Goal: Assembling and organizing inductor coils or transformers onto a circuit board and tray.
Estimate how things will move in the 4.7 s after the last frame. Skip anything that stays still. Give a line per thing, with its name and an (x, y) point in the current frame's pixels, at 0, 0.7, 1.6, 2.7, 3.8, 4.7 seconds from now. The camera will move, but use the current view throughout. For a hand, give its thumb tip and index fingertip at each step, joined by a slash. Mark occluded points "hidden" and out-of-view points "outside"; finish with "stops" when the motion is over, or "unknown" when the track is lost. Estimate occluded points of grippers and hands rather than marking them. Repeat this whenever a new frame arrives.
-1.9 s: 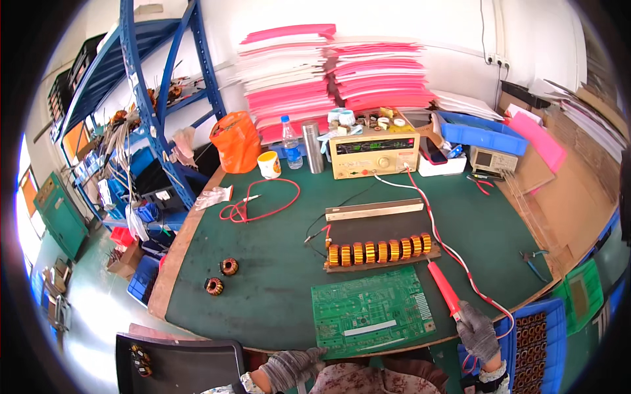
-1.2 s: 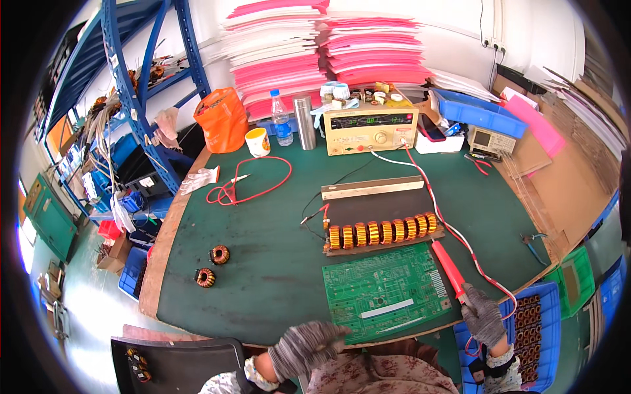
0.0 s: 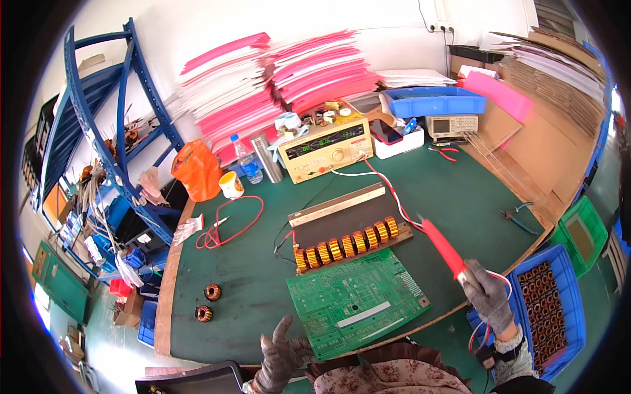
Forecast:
green circuit board: (357, 301) (335, 316) (338, 318) (336, 317) (320, 317) (320, 318)
red test probe: (449, 255) (433, 237) (428, 246) stops
copper toroidal coil: (392, 228) hidden (398, 295) (456, 187) (432, 211) (432, 211)
copper toroidal coil: (383, 232) (383, 232) (383, 232) (383, 232) (391, 281) (377, 299)
left hand: (272, 329)/(310, 326) (288, 330)/(299, 325) (300, 331)/(312, 330) (295, 334)/(304, 324) (288, 328)/(299, 325) (290, 331)/(303, 326)
right hand: (466, 284)/(467, 266) (399, 239)/(392, 216) (391, 297)/(393, 288) (459, 203)/(454, 181) (392, 268)/(390, 263) (384, 311)/(377, 285)

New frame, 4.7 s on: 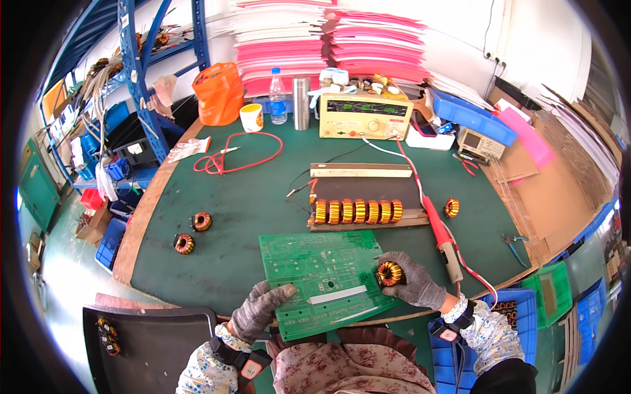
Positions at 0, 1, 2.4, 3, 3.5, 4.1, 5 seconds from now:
copper toroidal coil: (389, 274) (461, 210) stops
copper toroidal coil: (396, 211) (396, 211) (393, 267) (391, 267) (396, 268) (467, 213) (468, 215)
copper toroidal coil: (385, 212) (385, 212) (385, 212) (385, 212) (385, 212) (385, 212) (402, 245)
right hand: (384, 290)/(385, 262) (457, 220)/(462, 197) (387, 266)/(388, 263) (382, 268)/(384, 261) (390, 277)/(393, 251) (463, 222)/(468, 201) (400, 238)/(400, 229)

